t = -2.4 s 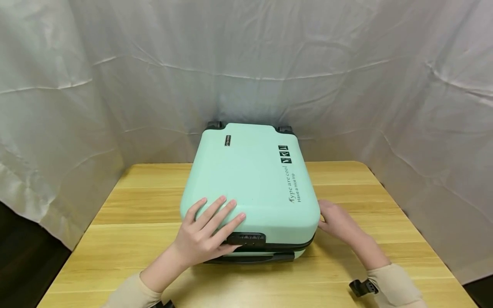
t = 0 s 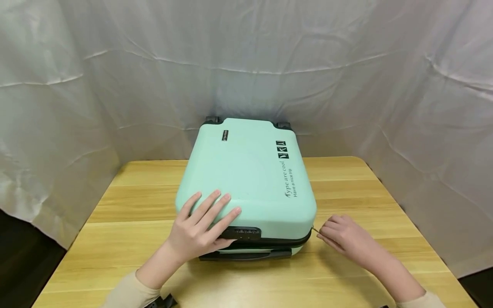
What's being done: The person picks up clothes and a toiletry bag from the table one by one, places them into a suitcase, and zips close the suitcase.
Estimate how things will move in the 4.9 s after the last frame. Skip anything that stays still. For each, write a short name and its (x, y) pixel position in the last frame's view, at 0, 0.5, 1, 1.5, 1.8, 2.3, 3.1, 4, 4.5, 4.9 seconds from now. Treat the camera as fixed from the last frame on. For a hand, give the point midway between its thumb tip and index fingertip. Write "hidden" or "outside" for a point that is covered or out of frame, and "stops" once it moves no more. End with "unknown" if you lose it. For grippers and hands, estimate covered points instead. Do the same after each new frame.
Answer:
right hand: (320, 239) (314, 253) (297, 262) (295, 260) (289, 261) (282, 261) (278, 268) (277, 261) (276, 260) (272, 260)

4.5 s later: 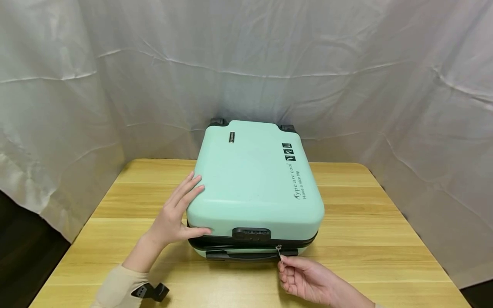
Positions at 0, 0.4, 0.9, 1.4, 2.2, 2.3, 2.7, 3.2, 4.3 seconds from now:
left hand: (209, 211) (210, 208) (214, 210) (217, 212) (217, 211) (217, 211) (216, 211) (214, 224) (224, 257)
right hand: (284, 260) (280, 261) (264, 262) (255, 262) (241, 263) (239, 262) (238, 262) (244, 266) (267, 234)

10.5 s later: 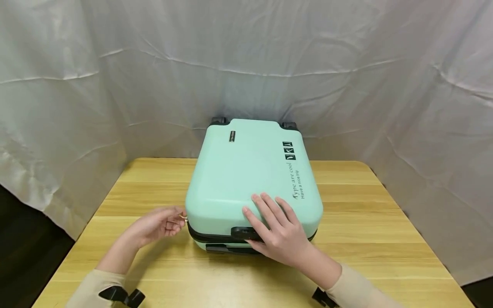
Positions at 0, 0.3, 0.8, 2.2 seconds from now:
left hand: (184, 215) (185, 205) (190, 177) unknown
right hand: (246, 224) (250, 225) (275, 220) unknown

